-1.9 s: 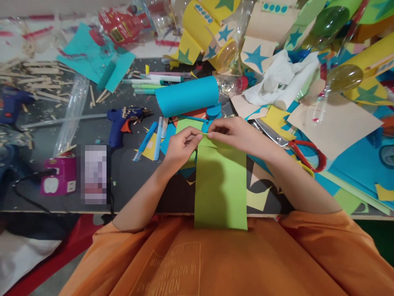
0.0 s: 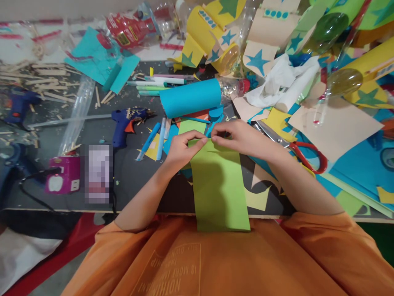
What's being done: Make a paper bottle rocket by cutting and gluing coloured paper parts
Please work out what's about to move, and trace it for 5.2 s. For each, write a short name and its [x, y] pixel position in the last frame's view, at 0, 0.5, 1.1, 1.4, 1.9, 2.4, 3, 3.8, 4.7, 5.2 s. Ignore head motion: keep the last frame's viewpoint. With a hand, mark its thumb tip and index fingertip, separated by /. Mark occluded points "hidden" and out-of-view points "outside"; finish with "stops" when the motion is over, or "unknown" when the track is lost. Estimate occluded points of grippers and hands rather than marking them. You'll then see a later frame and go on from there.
lime green paper sheet: [220, 184] [219, 181] [217, 180] [217, 170] [210, 169] [212, 171] [206, 169] [209, 175] stops
scissors with red and yellow handles: [291, 150] [291, 150] [291, 150] [291, 150] [291, 150] [288, 150] [324, 143] [295, 153] hidden hidden
left hand: [207, 139]/[205, 144] [202, 135]/[198, 142] [200, 128]/[201, 132] unknown
right hand: [213, 139]/[216, 145] [244, 132]/[251, 137] [227, 142]/[208, 130] [224, 122]/[227, 132] [297, 127]/[284, 113] [295, 165]/[291, 143] [303, 158]/[314, 136] [287, 166]/[286, 150] unknown

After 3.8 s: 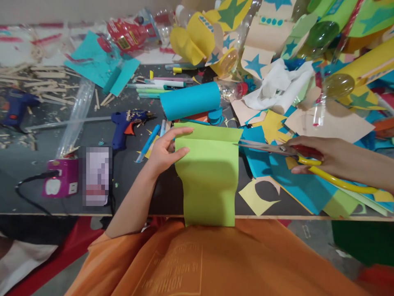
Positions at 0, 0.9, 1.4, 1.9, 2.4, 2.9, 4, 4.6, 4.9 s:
scissors with red and yellow handles: [293, 154] hidden hidden [282, 151] [284, 152] [272, 152] [263, 154] [264, 156] [260, 155]
left hand: [190, 147]/[191, 132] [192, 149]/[194, 132] [194, 149]/[194, 133] [195, 150]/[194, 134] [196, 149]/[195, 133] [199, 152]/[199, 135] [203, 155]/[203, 138] stops

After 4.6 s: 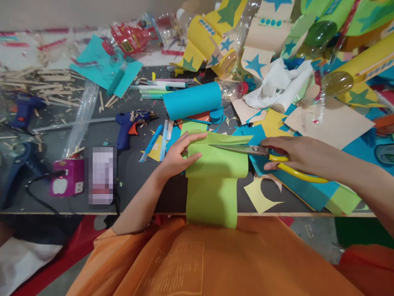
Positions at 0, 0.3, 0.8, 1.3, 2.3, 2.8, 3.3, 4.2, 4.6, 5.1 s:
lime green paper sheet: [214, 178] [215, 179] [215, 180] [216, 180] [218, 181] [220, 184] [220, 184] [218, 179] stops
lime green paper strip: hidden hidden hidden hidden hidden hidden hidden [202, 145] [209, 148] [222, 139]
scissors with red and yellow handles: [265, 153] [261, 152] [260, 153] [253, 153] [254, 153] [250, 154] [251, 155] [291, 155] [295, 154] [295, 154]
left hand: [206, 154]/[205, 137] [206, 154]/[207, 138] [207, 155]/[208, 138] [209, 156]/[211, 139] [205, 152]/[208, 135] [206, 155]/[211, 135] [206, 154]/[210, 135] [193, 140]/[192, 131] [195, 144]/[199, 136] [193, 137]/[194, 120]
right hand: [258, 162]/[256, 152] [256, 165]/[252, 150] [254, 165]/[252, 153] [247, 165]/[246, 152] [249, 162]/[248, 153] [241, 166]/[242, 152] [245, 163]/[245, 154] [287, 159]/[289, 149] [251, 154]/[247, 148] [222, 144]/[229, 144]

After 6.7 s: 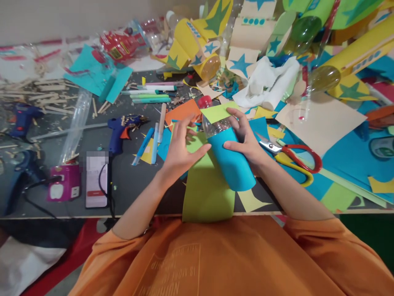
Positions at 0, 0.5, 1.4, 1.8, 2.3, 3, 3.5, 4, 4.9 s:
lime green paper strip: [220, 112] [206, 130] [174, 119] [191, 120] [191, 130] [185, 133] stops
blue paper-wrapped bottle with red cap: [228, 148] [227, 160] [228, 160] [236, 158] [238, 159] [237, 118] [239, 119] stops
left hand: [213, 147]/[202, 117] [207, 136]/[194, 105] [174, 120]/[164, 117] [153, 119]/[175, 131] [188, 129]/[192, 120] [197, 143]/[185, 119] [204, 147]/[196, 122] [205, 151]/[201, 124] [202, 157]/[200, 121]
right hand: [221, 145]/[222, 110] [216, 162]/[209, 129] [228, 150]/[211, 129] [230, 139]/[214, 131] [230, 139]/[213, 132] [241, 121]/[217, 119] [241, 123]/[218, 117] [239, 126]/[218, 116] [236, 129]/[217, 117]

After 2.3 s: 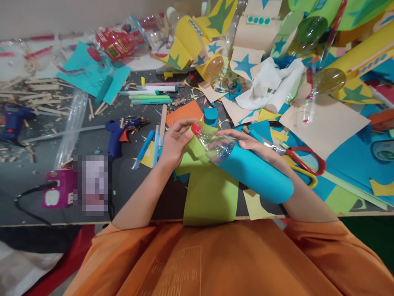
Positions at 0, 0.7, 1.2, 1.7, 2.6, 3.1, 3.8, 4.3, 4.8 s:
lime green paper strip: [195, 134] [190, 137] [189, 139] [188, 140] [187, 139] [190, 130] [189, 142] [193, 127] [191, 136]
blue paper-wrapped bottle with red cap: [244, 165] [243, 122] [245, 124] [245, 125] [244, 126] [246, 124] stops
left hand: [192, 133]/[195, 123] [201, 147]/[189, 122] [208, 152]/[200, 126] [210, 156]/[205, 127] [207, 163]/[203, 124] [194, 143]/[198, 124] [208, 155]/[207, 120] [186, 136]/[203, 113] [201, 148]/[204, 118]
right hand: [236, 144]/[217, 136] [248, 126]/[222, 123] [247, 127]/[222, 120] [246, 131]/[223, 119] [242, 134]/[221, 120] [246, 131]/[227, 119] [244, 133]/[224, 119] [250, 130]/[231, 119] [249, 130]/[229, 119]

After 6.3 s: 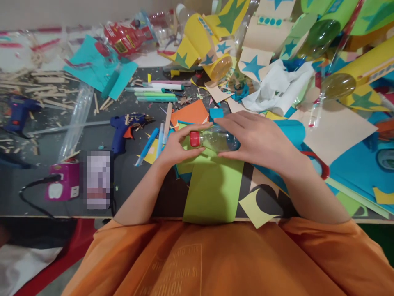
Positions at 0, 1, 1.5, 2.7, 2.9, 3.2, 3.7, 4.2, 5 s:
lime green paper strip: [190, 141] [195, 143] [197, 140] [197, 140] [197, 140] [197, 140] [197, 139] [199, 142] [201, 140]
left hand: [209, 152]/[211, 128] [215, 154]/[213, 133] [211, 150]/[210, 127] [209, 146]/[207, 130] [209, 146]/[206, 132] [210, 146]/[206, 132] [200, 131]/[195, 132] [206, 133]/[194, 137] [207, 136]/[194, 137]
right hand: [213, 153]/[211, 127] [215, 151]/[214, 129] [215, 148]/[219, 128] [216, 148]/[220, 128] [217, 148]/[219, 127] [215, 148]/[218, 127] [215, 146]/[219, 127] [216, 148]/[219, 131] [217, 146]/[220, 127]

